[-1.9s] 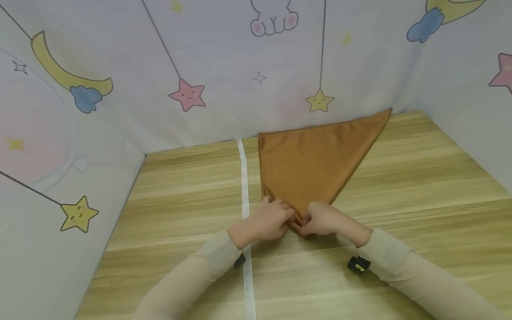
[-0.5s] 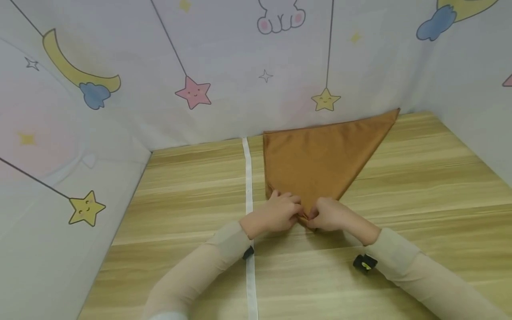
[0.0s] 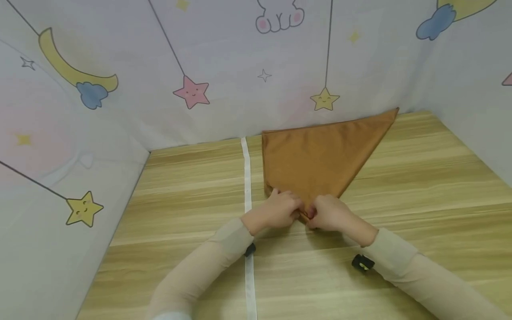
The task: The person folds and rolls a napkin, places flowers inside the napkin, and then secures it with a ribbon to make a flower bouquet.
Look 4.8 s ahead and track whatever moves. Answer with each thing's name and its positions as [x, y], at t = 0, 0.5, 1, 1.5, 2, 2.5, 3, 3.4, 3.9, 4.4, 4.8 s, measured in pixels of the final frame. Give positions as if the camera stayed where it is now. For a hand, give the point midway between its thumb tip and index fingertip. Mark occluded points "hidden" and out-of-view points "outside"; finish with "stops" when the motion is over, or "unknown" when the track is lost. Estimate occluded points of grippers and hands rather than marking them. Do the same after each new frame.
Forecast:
left hand: [295, 212] [294, 210] [298, 207] [298, 205] [299, 202] [299, 202] [302, 199] [304, 198] stops
right hand: [305, 224] [310, 219] [308, 220] [311, 216] [313, 213] [316, 212] [318, 211] [319, 208] [319, 206] [321, 202] [322, 206]

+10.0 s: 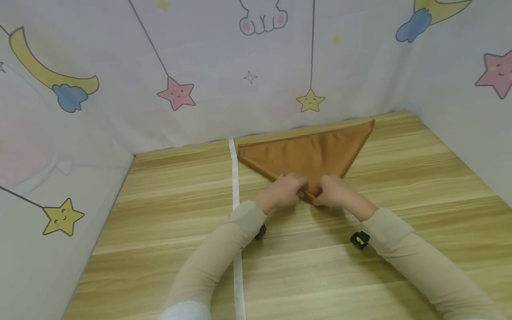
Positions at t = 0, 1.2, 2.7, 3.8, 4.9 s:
brown satin napkin: [306, 161] [308, 160] [311, 165] [313, 165] [315, 167]

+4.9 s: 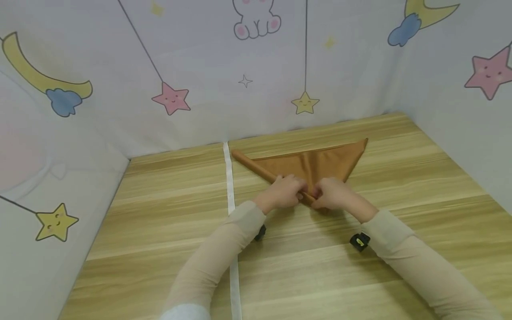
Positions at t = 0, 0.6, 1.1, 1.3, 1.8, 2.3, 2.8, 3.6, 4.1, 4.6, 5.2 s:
brown satin napkin: [310, 169] [310, 169] [312, 171] [313, 171] [314, 173] [315, 173] [314, 174] [314, 177] [315, 178] [319, 179] [320, 181]
left hand: [297, 194] [298, 193] [300, 196] [300, 197] [304, 195] [306, 196] [310, 194] [318, 197] [320, 198] [324, 194] [325, 195]
right hand: [311, 203] [310, 201] [312, 202] [309, 200] [314, 204] [314, 198] [319, 201] [331, 204] [336, 202] [340, 202] [340, 200]

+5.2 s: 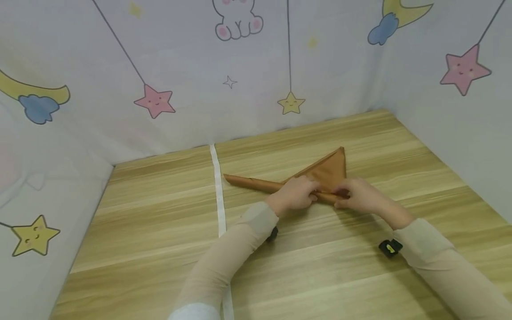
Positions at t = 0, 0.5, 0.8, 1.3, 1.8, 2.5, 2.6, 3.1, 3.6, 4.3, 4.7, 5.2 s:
brown satin napkin: [307, 180] [306, 181] [305, 183] [303, 184] [302, 185] [301, 184] [301, 184] [298, 184] [295, 185] stops

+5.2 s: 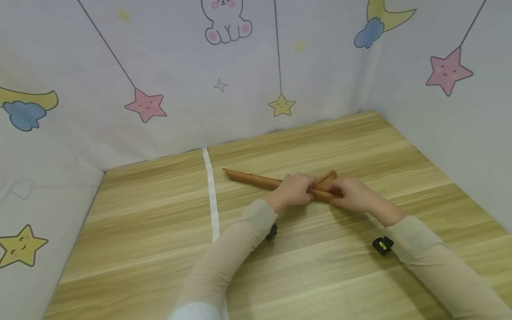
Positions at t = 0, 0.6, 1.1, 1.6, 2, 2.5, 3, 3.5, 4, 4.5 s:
left hand: [310, 191] [310, 191] [308, 193] [308, 192] [309, 195] [308, 196] [308, 199] [310, 202] stops
right hand: [322, 196] [320, 195] [320, 195] [319, 197] [318, 197] [317, 200] [316, 200] [316, 201] stops

